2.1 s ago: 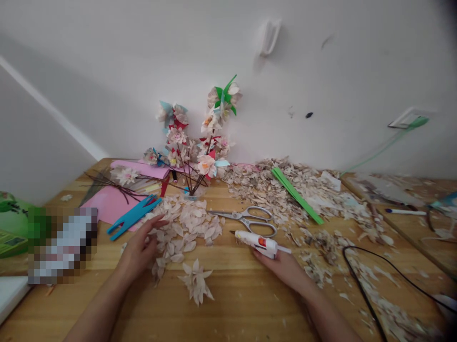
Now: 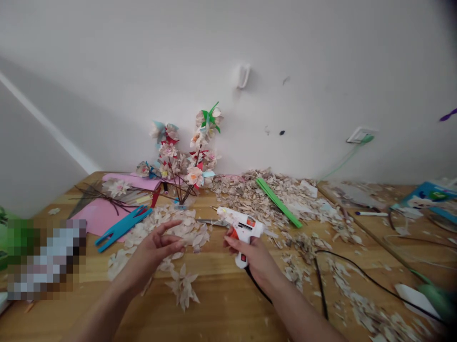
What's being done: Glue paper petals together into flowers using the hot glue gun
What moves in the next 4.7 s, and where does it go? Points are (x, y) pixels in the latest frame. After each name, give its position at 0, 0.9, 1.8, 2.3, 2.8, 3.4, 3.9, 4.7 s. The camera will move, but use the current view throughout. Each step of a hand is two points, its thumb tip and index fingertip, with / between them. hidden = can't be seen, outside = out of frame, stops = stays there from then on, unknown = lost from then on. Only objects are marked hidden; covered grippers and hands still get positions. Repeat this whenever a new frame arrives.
white hot glue gun: (243, 226) (236, 215) (238, 227) (239, 227) (238, 227) (238, 226) (238, 226) (237, 245)
small paper petal: (184, 244) (204, 236) (197, 225) (196, 223) (196, 225) (197, 225) (196, 225) (177, 238)
left hand: (184, 240)/(181, 221) (206, 233)/(199, 218) (195, 218)/(180, 203) (196, 218)/(180, 203) (195, 218)/(179, 203) (197, 218)/(179, 204) (196, 220)/(180, 204) (177, 238)/(169, 215)
right hand: (227, 238)/(227, 234) (222, 227)/(221, 227) (227, 238)/(237, 250) (225, 240)/(238, 252) (227, 241)/(241, 255) (227, 240)/(238, 254) (225, 241)/(234, 252) (239, 253)/(244, 238)

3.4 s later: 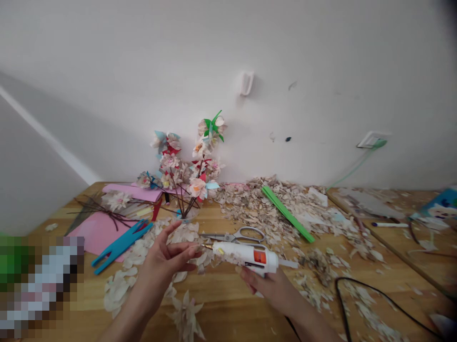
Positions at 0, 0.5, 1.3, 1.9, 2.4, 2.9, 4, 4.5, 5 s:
white hot glue gun: (248, 256) (248, 255) (246, 271) (256, 286) stops
pale paper flower: (187, 316) (187, 316) (187, 316) (187, 316) (219, 304) (224, 301) (231, 326) (249, 296) (251, 309)
small paper petal: (201, 248) (200, 248) (179, 263) (173, 267) (181, 262) (191, 267) (191, 261) (218, 289) (227, 303)
left hand: (201, 243)/(181, 222) (200, 245)/(182, 222) (179, 266)/(170, 235) (171, 270)/(164, 240) (179, 265)/(170, 238) (192, 268)/(180, 242) (190, 263)/(179, 233) (217, 290)/(203, 252) (232, 307)/(216, 261)
right hand: (235, 269)/(248, 284) (233, 269)/(243, 280) (248, 277)/(252, 257) (197, 320)/(191, 274) (213, 310)/(223, 261) (219, 309)/(229, 262) (237, 316)/(235, 305) (246, 280)/(236, 295) (236, 287)/(220, 300)

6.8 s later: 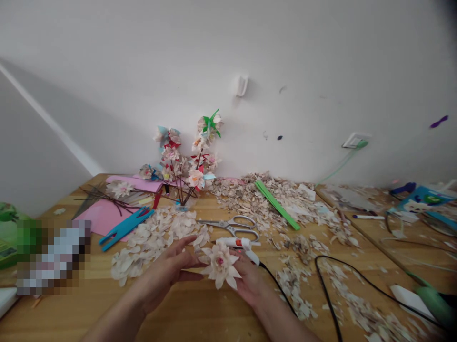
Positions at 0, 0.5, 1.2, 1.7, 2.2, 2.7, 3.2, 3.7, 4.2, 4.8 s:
pale paper flower: (221, 264) (221, 261) (223, 262) (224, 263) (225, 264) (224, 262) (221, 260) (217, 264) (190, 282) (197, 282)
left hand: (200, 255)/(198, 237) (198, 252)/(191, 228) (208, 249)/(191, 226) (200, 245)/(189, 228) (200, 248)/(196, 234) (198, 256)/(200, 231) (200, 258)/(197, 228) (194, 262)/(192, 231) (153, 228)/(143, 226) (149, 232)/(146, 234)
right hand: (220, 265)/(218, 253) (222, 255)/(221, 248) (224, 253)/(220, 248) (222, 255)/(220, 250) (223, 254)/(220, 250) (224, 253)/(217, 253) (223, 253)/(220, 256) (217, 263)/(214, 257) (200, 273)/(202, 273) (212, 285)/(200, 280)

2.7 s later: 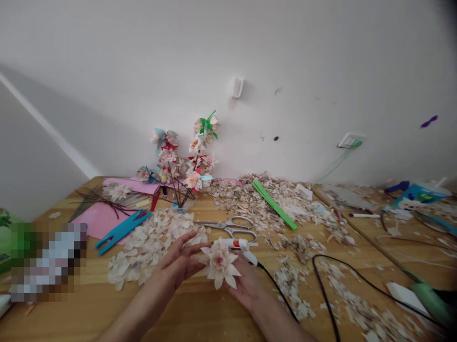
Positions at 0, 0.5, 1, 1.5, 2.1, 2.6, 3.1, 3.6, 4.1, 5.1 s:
pale paper flower: (220, 263) (218, 261) (214, 265) (187, 284) (194, 284) (190, 280) (190, 280) (186, 271) (185, 275) (185, 275)
left hand: (195, 258)/(197, 233) (197, 259)/(195, 229) (192, 263)/(189, 232) (150, 230)/(140, 228) (146, 234)/(143, 236) (130, 231)/(132, 242) (174, 261)/(177, 244) (189, 279)/(191, 251) (177, 250)/(175, 232) (181, 234)/(184, 222)
right hand: (221, 254)/(215, 254) (221, 254)/(218, 258) (215, 264)/(212, 258) (198, 275)/(200, 275) (210, 286)/(198, 282) (225, 297)/(207, 268) (205, 295)/(213, 234) (220, 261)/(216, 226) (260, 257)/(248, 238) (235, 260)/(228, 245)

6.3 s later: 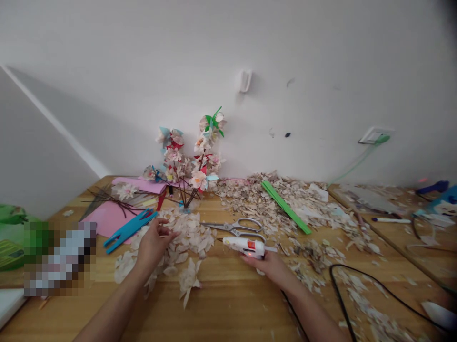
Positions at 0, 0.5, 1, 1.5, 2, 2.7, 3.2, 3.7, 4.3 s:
white hot glue gun: (247, 246) (251, 240) (248, 252) (244, 258) stops
small paper petal: (176, 231) (182, 229) (200, 236) (206, 241) stops
left hand: (178, 230)/(169, 224) (185, 227)/(179, 227) (198, 233)/(194, 226) (204, 240)/(194, 225) stops
right hand: (242, 256)/(238, 250) (242, 249)/(242, 259) (237, 261)/(233, 257) (236, 268)/(234, 260) (234, 267)/(230, 258) (235, 266)/(230, 260) (233, 266)/(230, 261) (235, 268)/(234, 256) (234, 265)/(233, 253)

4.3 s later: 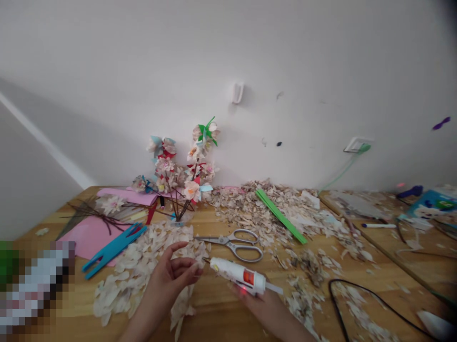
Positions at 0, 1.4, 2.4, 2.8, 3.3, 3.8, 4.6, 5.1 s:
pale paper flower: (183, 309) (185, 311) (214, 328) outside outside (219, 337) (220, 301) (218, 295)
small paper petal: (201, 262) (183, 255) (202, 302) (204, 321) hidden hidden hidden hidden
left hand: (201, 263)/(188, 246) (180, 257)/(169, 236) (198, 299)/(197, 260) (181, 320)/(199, 292) (193, 337)/(211, 310) (187, 340)/(198, 277) (195, 316)/(199, 253) (190, 316)/(193, 251)
right hand: (231, 286)/(229, 271) (200, 309)/(199, 294) (217, 308)/(232, 296) (232, 326)/(215, 333) (231, 327)/(216, 339) (230, 311)/(232, 312) (224, 292)/(239, 289) (221, 291)/(238, 287)

